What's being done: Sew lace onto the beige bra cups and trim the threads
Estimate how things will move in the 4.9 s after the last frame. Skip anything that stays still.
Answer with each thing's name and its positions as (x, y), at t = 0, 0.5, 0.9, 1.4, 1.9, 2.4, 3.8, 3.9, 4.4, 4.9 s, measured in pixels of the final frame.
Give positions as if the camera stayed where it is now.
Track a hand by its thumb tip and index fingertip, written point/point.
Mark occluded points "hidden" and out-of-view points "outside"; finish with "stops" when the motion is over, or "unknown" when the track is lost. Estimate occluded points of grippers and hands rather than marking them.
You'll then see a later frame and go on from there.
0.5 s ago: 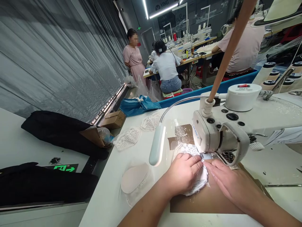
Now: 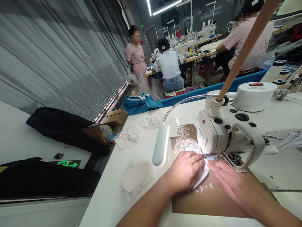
beige bra cup with white lace: (190, 163) (190, 162) (189, 159) (189, 159) (190, 159) (191, 159) stops
left hand: (203, 170)/(207, 163) (206, 177)/(206, 165) (206, 181)/(207, 172) (206, 179)/(210, 170) (206, 178)/(208, 170) (206, 185)/(203, 173) (199, 172)/(196, 176) (198, 172)/(195, 176) (204, 176)/(200, 178) (206, 180)/(206, 175)
right hand: (221, 175)/(206, 167) (220, 171)/(207, 161) (221, 173)/(207, 165) (228, 176)/(208, 170) (229, 174)/(210, 166) (225, 172)/(210, 163) (223, 179)/(211, 175) (223, 178)/(210, 175) (222, 178)/(211, 176) (222, 177)/(207, 171)

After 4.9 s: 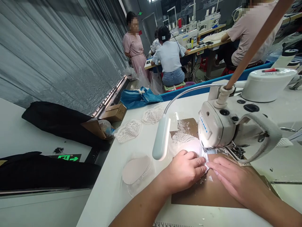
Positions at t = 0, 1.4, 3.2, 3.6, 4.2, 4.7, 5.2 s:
beige bra cup with white lace: (191, 150) (188, 146) (171, 137) stops
beige bra cup with white lace: (136, 171) (136, 171) hidden hidden (205, 188) (205, 186) (208, 188)
left hand: (206, 173)/(205, 169) (207, 165)/(204, 157) unknown
right hand: (221, 170)/(207, 165) (223, 164)/(207, 159) (218, 166)/(217, 161) (222, 164)/(210, 161) (216, 181)/(229, 191) (217, 170)/(208, 165) (222, 167)/(212, 167)

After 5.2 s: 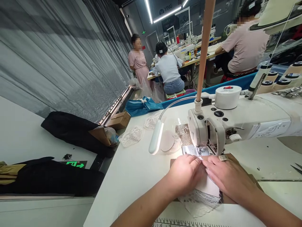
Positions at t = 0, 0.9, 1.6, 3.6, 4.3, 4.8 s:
beige bra cup with white lace: (201, 185) (192, 174) (192, 171) (192, 169) (193, 171) (191, 168)
left hand: (201, 171)/(203, 164) (193, 168)/(198, 158) (196, 173)/(198, 165) (195, 175)/(202, 169) (193, 171)/(201, 162) (193, 166)/(197, 157)
right hand: (212, 167)/(205, 168) (211, 163)/(205, 157) (216, 172)/(203, 171) (213, 167)/(200, 162) (216, 166)/(202, 159) (213, 174)/(202, 172)

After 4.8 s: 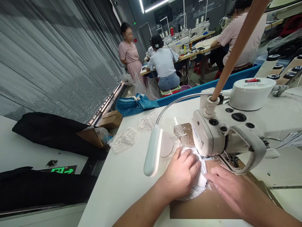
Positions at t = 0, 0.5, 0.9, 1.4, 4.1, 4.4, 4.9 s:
beige bra cup with white lace: (194, 175) (192, 174) (192, 173) (193, 172) (189, 163) (189, 163) (190, 160)
left hand: (197, 174)/(200, 163) (198, 176)/(204, 170) (197, 176)/(203, 171) (197, 179)/(205, 168) (199, 179)/(198, 170) (200, 183)/(204, 168) (201, 180)/(202, 164)

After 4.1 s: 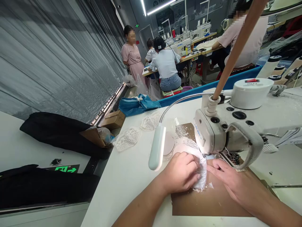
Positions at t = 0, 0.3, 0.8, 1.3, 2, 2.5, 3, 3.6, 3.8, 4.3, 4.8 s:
beige bra cup with white lace: (191, 161) (191, 161) (192, 159) (191, 157) (190, 156) (190, 156) (189, 156) (189, 155) (188, 153) (184, 148) (187, 162)
left hand: (201, 177)/(200, 169) (202, 181)/(206, 167) (203, 178)/(204, 163) (197, 178)/(204, 171) (199, 181)/(206, 178) (203, 182)/(206, 179) (203, 180)/(207, 171) (201, 174)/(205, 162) (199, 171)/(204, 160) (196, 166)/(203, 157) (202, 172)/(195, 159)

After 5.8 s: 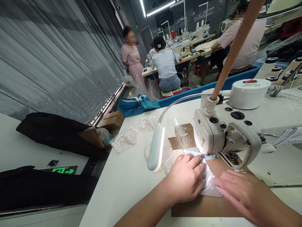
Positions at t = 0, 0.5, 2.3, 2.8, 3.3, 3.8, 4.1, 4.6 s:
beige bra cup with white lace: (196, 173) (191, 168) (187, 172) (195, 194) (196, 212) (194, 220) (194, 223) (196, 226)
black thread snips: hidden hidden hidden outside (252, 191) (208, 190) (205, 191) (203, 189)
left hand: (206, 182)/(207, 164) (206, 178)/(207, 169) (190, 181)/(197, 183) (189, 184)/(184, 158) (197, 191)/(195, 183) (197, 198)/(199, 188) (198, 201)/(196, 197) (203, 205)/(197, 201)
right hand: (224, 186)/(213, 184) (223, 184)/(210, 178) unknown

